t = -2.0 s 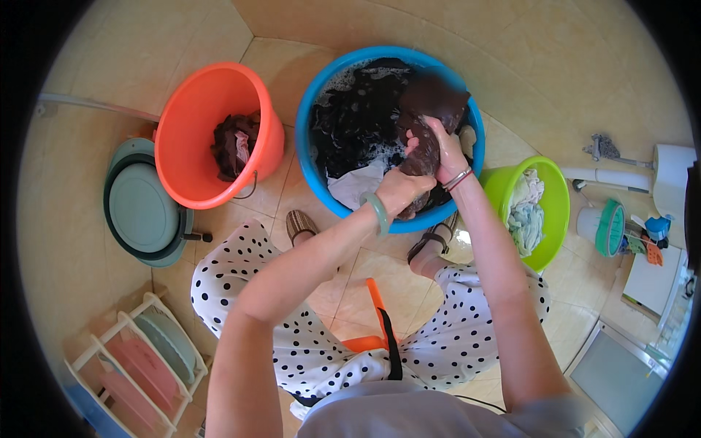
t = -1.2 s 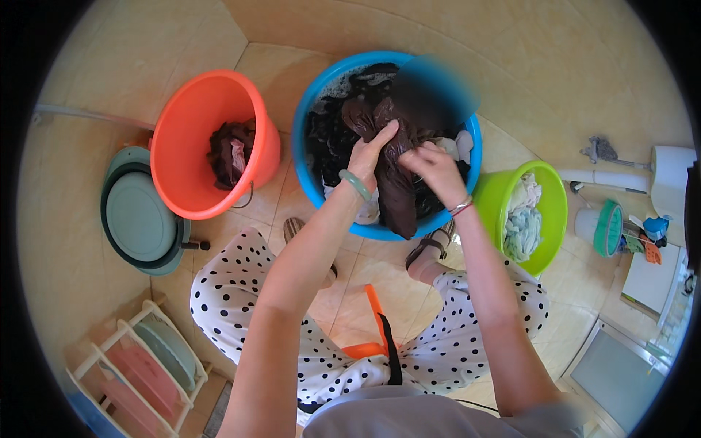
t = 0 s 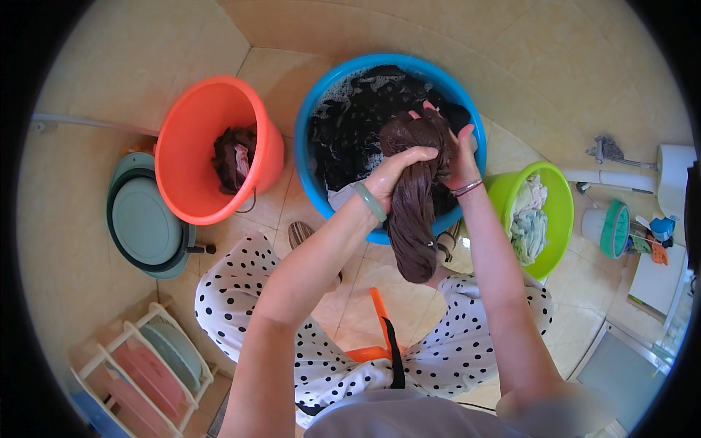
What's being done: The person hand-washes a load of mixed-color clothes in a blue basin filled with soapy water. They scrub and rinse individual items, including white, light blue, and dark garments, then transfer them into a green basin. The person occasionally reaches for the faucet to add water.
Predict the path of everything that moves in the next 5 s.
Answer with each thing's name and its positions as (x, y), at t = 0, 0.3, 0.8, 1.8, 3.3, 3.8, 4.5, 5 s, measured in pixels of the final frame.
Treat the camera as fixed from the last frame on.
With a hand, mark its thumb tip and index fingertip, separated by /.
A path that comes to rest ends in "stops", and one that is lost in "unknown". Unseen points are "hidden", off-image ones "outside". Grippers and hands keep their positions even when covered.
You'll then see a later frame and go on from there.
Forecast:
brown garment: (415, 181) (402, 203) (401, 180) (575, 200) (534, 206) stops
dark garment with white trim: hidden hidden hidden hidden (386, 129) (393, 104) (385, 124) (382, 120)
left hand: (433, 149)/(439, 146) (435, 163)/(442, 169) (430, 181)/(421, 167) (584, 188)/(578, 166) (384, 152)/(382, 144) (377, 73)/(408, 83) (365, 104)/(374, 105) (364, 98)/(366, 103)
right hand: (471, 119)/(421, 104) (440, 133)/(418, 116) (392, 113)/(390, 126) (577, 201)/(599, 171) (398, 128)/(400, 111) (368, 155)/(381, 135) (389, 98)/(393, 102) (394, 114)/(400, 104)

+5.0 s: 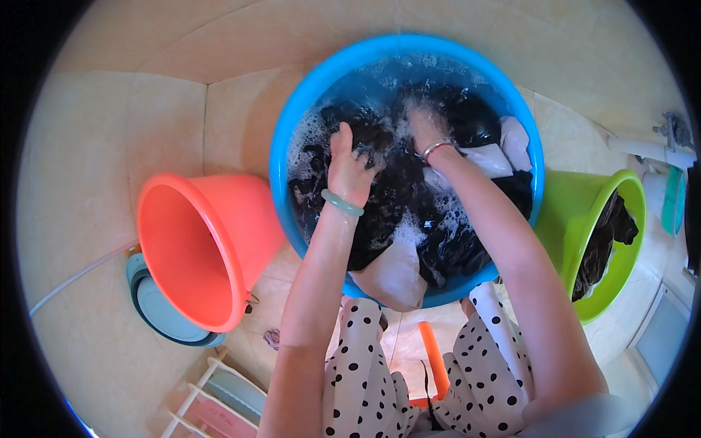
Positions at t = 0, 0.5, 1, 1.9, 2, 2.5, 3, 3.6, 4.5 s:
dark garment with white trim: (381, 137) (362, 145) (349, 145) (348, 151) (349, 152) (342, 149) (368, 135) (378, 139) (429, 154)
left hand: (340, 124)/(351, 123) (334, 103)/(379, 103) (325, 134)/(346, 123) (317, 119)/(360, 117) (321, 112)/(366, 111) (319, 139)/(342, 128) (371, 151)/(345, 130) (335, 143)/(344, 135) (357, 151)/(400, 143)
right hand: (397, 119)/(402, 102) (336, 247)/(342, 231) (336, 162)/(348, 162) (344, 201)/(346, 176) (335, 248)/(335, 226) (322, 164)/(334, 161) (392, 124)/(399, 95) (396, 146)/(400, 131) (443, 122)/(453, 107)

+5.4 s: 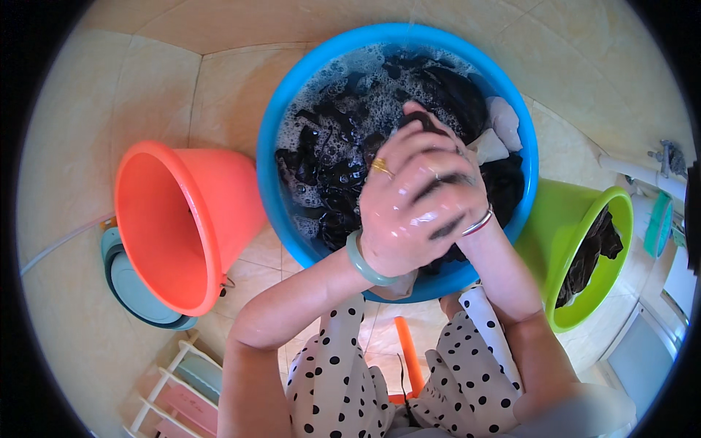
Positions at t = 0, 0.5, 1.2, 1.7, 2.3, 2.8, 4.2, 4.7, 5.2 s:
dark garment with white trim: (429, 170) (408, 215) (396, 185) (422, 189) (645, 275) (589, 237) (594, 248) stops
large black garment: hidden hidden hidden hidden hidden (351, 200) (362, 116) (370, 134) (360, 146)
left hand: (460, 206)/(467, 194) (431, 282)/(445, 271) (405, 229)/(415, 221) (375, 147)/(362, 146) (672, 258)/(654, 214) (594, 279)/(610, 245) (226, 97)/(238, 61) (368, 157)/(358, 117) (320, 121)/(362, 112)
right hand: (444, 133)/(414, 108) (386, 197)/(364, 203) (385, 150)/(368, 162) (482, 182)/(482, 157) (675, 283)/(682, 259) (597, 243)/(612, 228) (442, 134)/(462, 71) (387, 143)/(393, 116) (356, 204)/(361, 184)

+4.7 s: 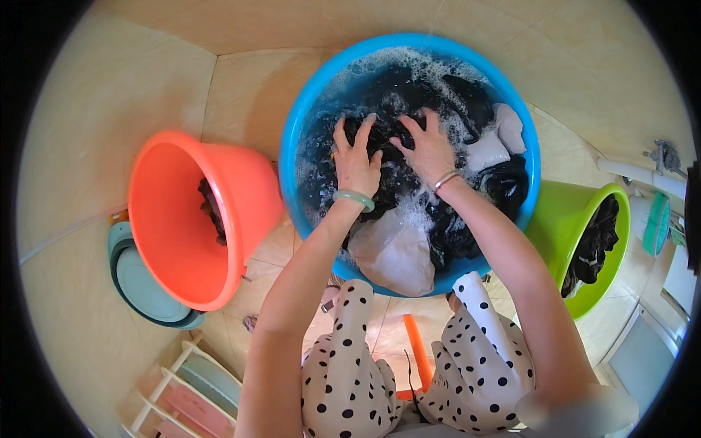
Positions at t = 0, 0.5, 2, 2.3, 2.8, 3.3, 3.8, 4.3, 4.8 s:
large black garment: (383, 134) (378, 143) (375, 133) (377, 152) (379, 146) (375, 133) (373, 137) (379, 167) (387, 150)
left hand: (381, 155)/(373, 117) (341, 118)/(378, 112) (354, 130)/(350, 114) (349, 110)/(368, 93) (350, 118)/(375, 108) (337, 126)/(338, 116) (355, 125)/(349, 112) (366, 118)/(382, 98) (344, 126)/(354, 119)
right hand: (399, 142)/(405, 116) (377, 196)/(382, 177) (401, 136)/(402, 121) (366, 226)/(369, 217) (340, 193)/(357, 190) (410, 109)/(420, 97) (383, 136)/(390, 123) (331, 233)/(332, 221) (411, 108)/(422, 108)

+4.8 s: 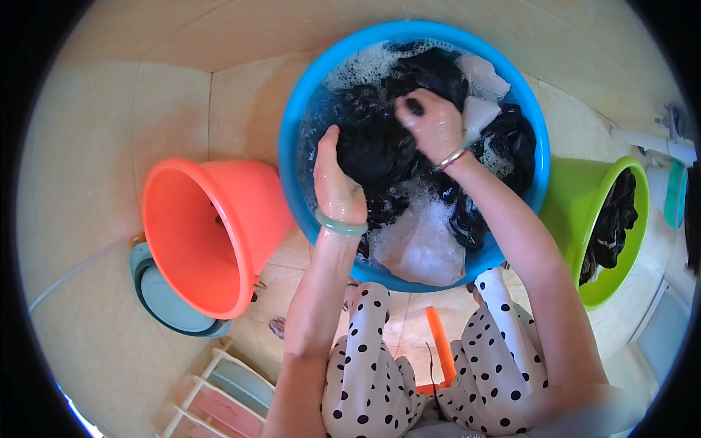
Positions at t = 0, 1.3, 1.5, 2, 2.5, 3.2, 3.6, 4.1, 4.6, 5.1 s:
large black garment: (378, 148) (347, 226) (390, 210) (406, 175) (376, 168) (452, 223) (430, 227) (429, 237) (414, 155) (486, 146)
left hand: (328, 131)/(339, 122) (310, 178)/(340, 159) (332, 174)/(367, 156) (367, 167)/(357, 137) (360, 145)/(340, 127) (455, 259)/(465, 242) (449, 291)/(469, 274) (452, 284)/(454, 269) (374, 130)/(377, 114) (412, 18)/(434, 45)
right hand: (396, 101)/(408, 98) (362, 295)/(359, 281) (422, 197)/(420, 146) (440, 128)/(427, 108) (396, 223)/(401, 137) (438, 161)/(402, 156) (371, 217)/(366, 227) (357, 234)/(382, 245) (454, 79)/(411, 111) unknown

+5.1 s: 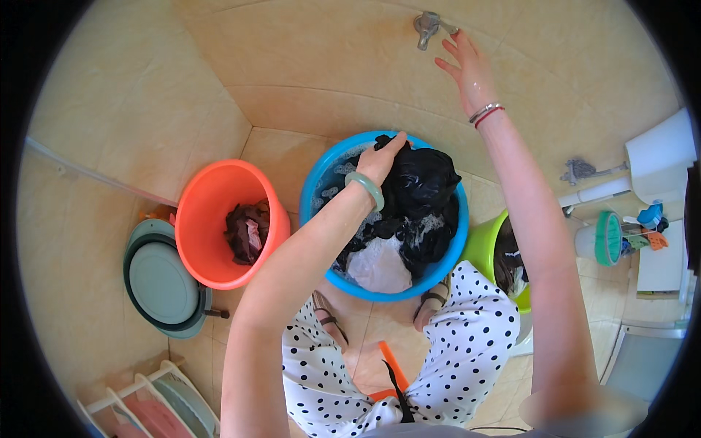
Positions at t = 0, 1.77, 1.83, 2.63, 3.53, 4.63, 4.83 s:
large black garment: (419, 181) (395, 187) (399, 186) (393, 240) (514, 200) (514, 277) (514, 268)
metal faucet handle: (444, 25) (419, 29) (419, 29) (419, 29) (419, 29) hidden hidden
left hand: (400, 134)/(405, 145) (297, 133)/(309, 120) (283, 98)/(320, 104) (310, 139)/(299, 66) (487, 204)/(467, 97) (487, 325)/(496, 310) (496, 307)/(501, 295)
right hand: (460, 32)/(456, 33) (514, 137)/(487, 141) (528, 144)/(489, 130) (569, 121)/(531, 109) (637, 136)/(588, 90) (514, 275)/(527, 254) (492, 281)/(496, 265)

